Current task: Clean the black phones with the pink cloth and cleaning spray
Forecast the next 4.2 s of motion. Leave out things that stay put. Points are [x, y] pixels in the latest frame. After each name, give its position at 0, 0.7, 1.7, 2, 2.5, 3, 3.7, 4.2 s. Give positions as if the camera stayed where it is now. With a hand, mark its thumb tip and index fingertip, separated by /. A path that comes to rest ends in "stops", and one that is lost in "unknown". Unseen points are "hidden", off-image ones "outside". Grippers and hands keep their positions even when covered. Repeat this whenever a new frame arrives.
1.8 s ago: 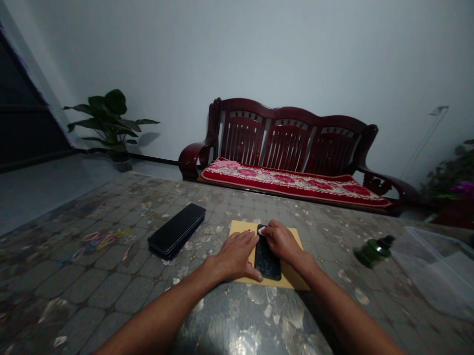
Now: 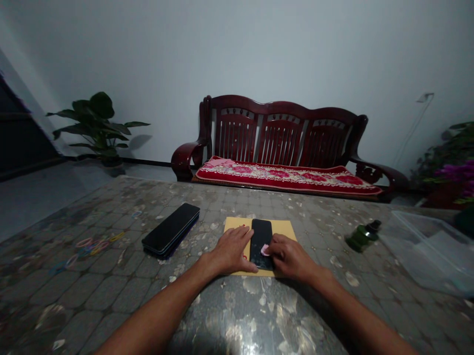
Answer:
small pink cloth: [265, 249] [257, 242] [265, 248] [273, 236] [275, 231] [273, 235] [268, 241] [262, 238]
left hand: [256, 272]/[254, 233] [255, 273]/[254, 234] [251, 275]/[275, 239] [272, 265]/[269, 233] [256, 256]/[254, 230] [250, 254]/[250, 231] stops
right hand: [275, 255]/[265, 259] [267, 250]/[257, 250] [274, 254]/[263, 253] [278, 238]/[270, 238] [280, 235]/[272, 232] [279, 240]/[271, 238] [275, 248]/[267, 245] [267, 245]/[261, 242]

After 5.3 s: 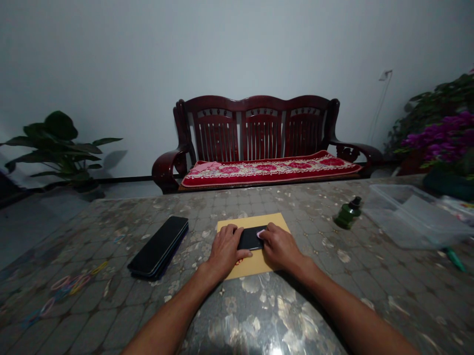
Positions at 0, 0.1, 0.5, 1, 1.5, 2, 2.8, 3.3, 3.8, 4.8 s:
black smartphone: [250, 239] [249, 239] [250, 238] [251, 238] [252, 236] [254, 236] [252, 239] [255, 237] [260, 227] [254, 230]
small pink cloth: [261, 234] [258, 237] [260, 234] [275, 228] [277, 233] [277, 232] [274, 233] [275, 232] [277, 220] [266, 217]
left hand: [248, 250]/[245, 231] [248, 250]/[245, 231] [248, 250]/[245, 231] [249, 253]/[244, 231] [248, 250]/[244, 232] [258, 249]/[254, 228] [267, 247]/[260, 233] [267, 243]/[261, 232] [267, 234]/[265, 210] [262, 237]/[264, 213]
right hand: [266, 241]/[259, 239] [264, 243]/[257, 241] [266, 241]/[259, 241] [278, 228]/[273, 230] [277, 233]/[276, 237] [276, 232]/[277, 238] [274, 233]/[276, 241] [275, 234]/[279, 241] [281, 224]/[273, 224] [278, 228]/[263, 223]

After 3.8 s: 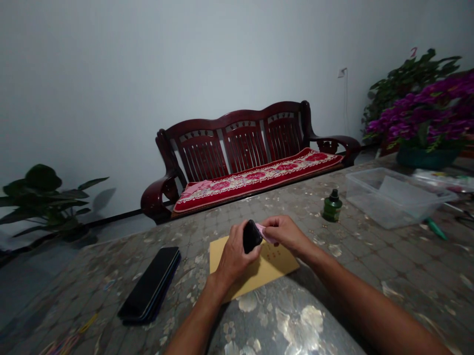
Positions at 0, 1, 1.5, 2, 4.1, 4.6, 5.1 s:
black smartphone: [248, 240] [241, 245] [242, 245] [232, 230] [245, 239] [246, 244] [247, 246]
small pink cloth: [261, 230] [247, 230] [251, 225] [250, 224] [254, 242] [254, 250] [254, 251]
left hand: [255, 246]/[250, 222] [249, 250]/[249, 225] [252, 254]/[250, 234] [223, 218]/[233, 213] [240, 224]/[251, 227] [240, 227]/[251, 232] unknown
right hand: [265, 233]/[258, 234] [260, 239]/[244, 237] [260, 234]/[245, 232] [262, 230]/[248, 228] [259, 242]/[253, 246] [260, 250]/[256, 254] [259, 251]/[254, 254]

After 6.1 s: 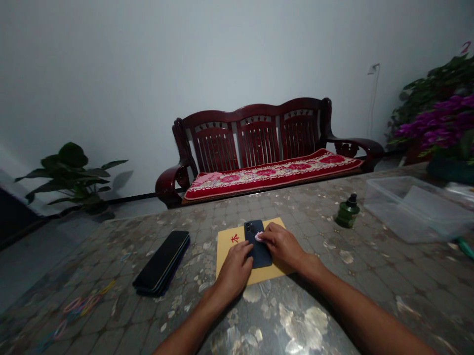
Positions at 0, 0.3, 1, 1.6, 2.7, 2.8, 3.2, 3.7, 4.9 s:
small pink cloth: [259, 237] [257, 242] [251, 222] [253, 225] [259, 227] [260, 234] [253, 236] [248, 238] [257, 233]
left hand: [248, 259]/[252, 246] [251, 266]/[256, 252] [255, 270]/[257, 254] [256, 271]/[257, 254] [255, 270]/[258, 254] [255, 270]/[258, 254] [256, 268]/[259, 261] [257, 270]/[258, 263] [256, 269]/[255, 265]
right hand: [263, 240]/[257, 240] [263, 246]/[257, 249] [253, 222]/[252, 226] [259, 229]/[252, 230] [266, 231]/[259, 233] [267, 237]/[261, 241] [261, 239]/[253, 243] [257, 240]/[250, 245] [265, 239]/[258, 242]

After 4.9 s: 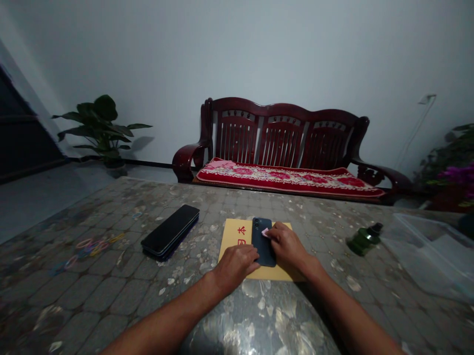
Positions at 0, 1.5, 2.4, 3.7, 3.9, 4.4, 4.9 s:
black smartphone: [264, 243] [259, 241] [254, 243] [255, 243] [254, 243] [256, 243] [261, 244]
small pink cloth: [266, 232] [281, 230] [262, 238] [270, 232] [260, 240] [263, 241] [280, 234]
left hand: [257, 266]/[257, 261] [245, 249]/[249, 232] [242, 259]/[248, 237] [242, 259]/[249, 237] [243, 258]/[249, 237] [244, 256]/[249, 238] [245, 255]/[251, 241]
right hand: [273, 240]/[264, 241] [280, 228]/[277, 230] [268, 245]/[261, 242] [274, 239]/[268, 238] [266, 247]/[259, 246] [269, 250]/[262, 247] [285, 237]/[279, 237]

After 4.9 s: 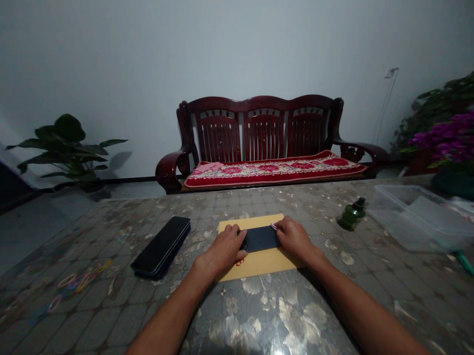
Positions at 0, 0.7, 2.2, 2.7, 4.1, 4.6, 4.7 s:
black smartphone: [256, 240] [259, 239] [253, 226] stops
small pink cloth: [274, 226] [275, 227] [273, 212] [274, 212] [271, 210] stops
left hand: [243, 254]/[246, 239] [243, 253]/[254, 237] [243, 234]/[244, 237] [243, 234]/[245, 238] [244, 246]/[256, 220] [255, 242]/[259, 222] [257, 240]/[259, 224]
right hand: [279, 228]/[273, 229] [275, 226]/[272, 231] [276, 222]/[268, 217] [278, 221]/[269, 215] [275, 218]/[266, 213] stops

